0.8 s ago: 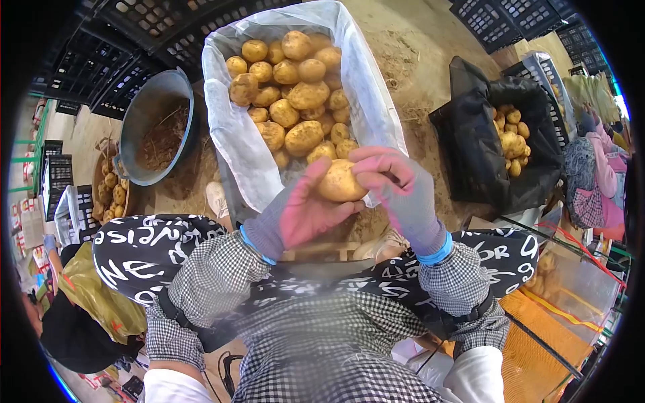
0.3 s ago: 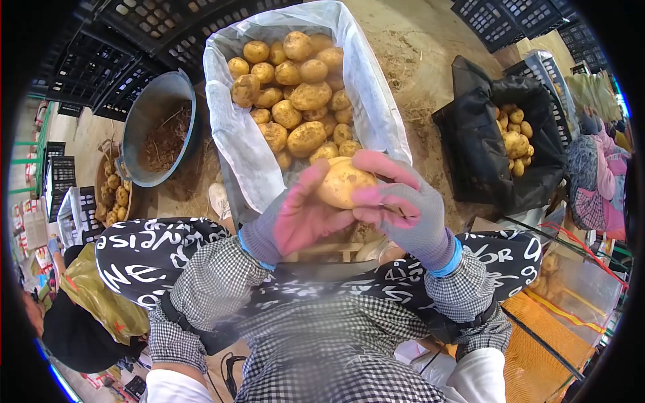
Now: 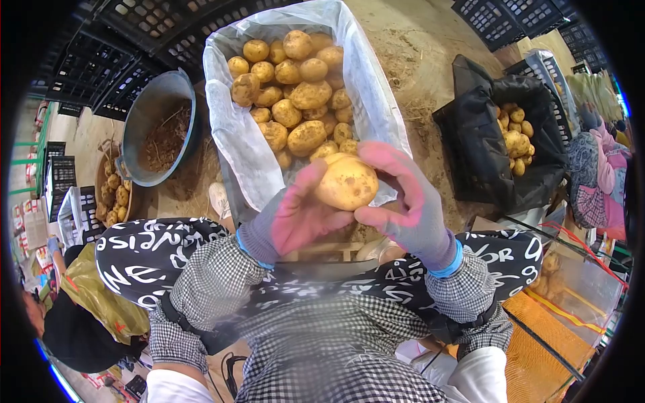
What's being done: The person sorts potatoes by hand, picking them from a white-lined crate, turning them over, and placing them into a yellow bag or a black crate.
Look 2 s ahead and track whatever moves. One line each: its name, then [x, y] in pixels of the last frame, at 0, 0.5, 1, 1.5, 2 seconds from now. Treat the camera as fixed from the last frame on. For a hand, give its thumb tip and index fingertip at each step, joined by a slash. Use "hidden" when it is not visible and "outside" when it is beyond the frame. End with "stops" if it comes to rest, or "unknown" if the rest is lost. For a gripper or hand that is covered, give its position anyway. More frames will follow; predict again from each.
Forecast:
large yellow potato: [346, 182] [347, 177] [362, 169] [355, 178] [354, 182]
left hand: [312, 162]/[351, 160] [357, 209]/[341, 135] [345, 216]/[355, 162] [360, 213]/[346, 145] [369, 229]/[348, 149]
right hand: [358, 217]/[367, 153] [381, 185]/[355, 144] [365, 207]/[377, 137] [363, 211]/[372, 149] [375, 175]/[374, 146]

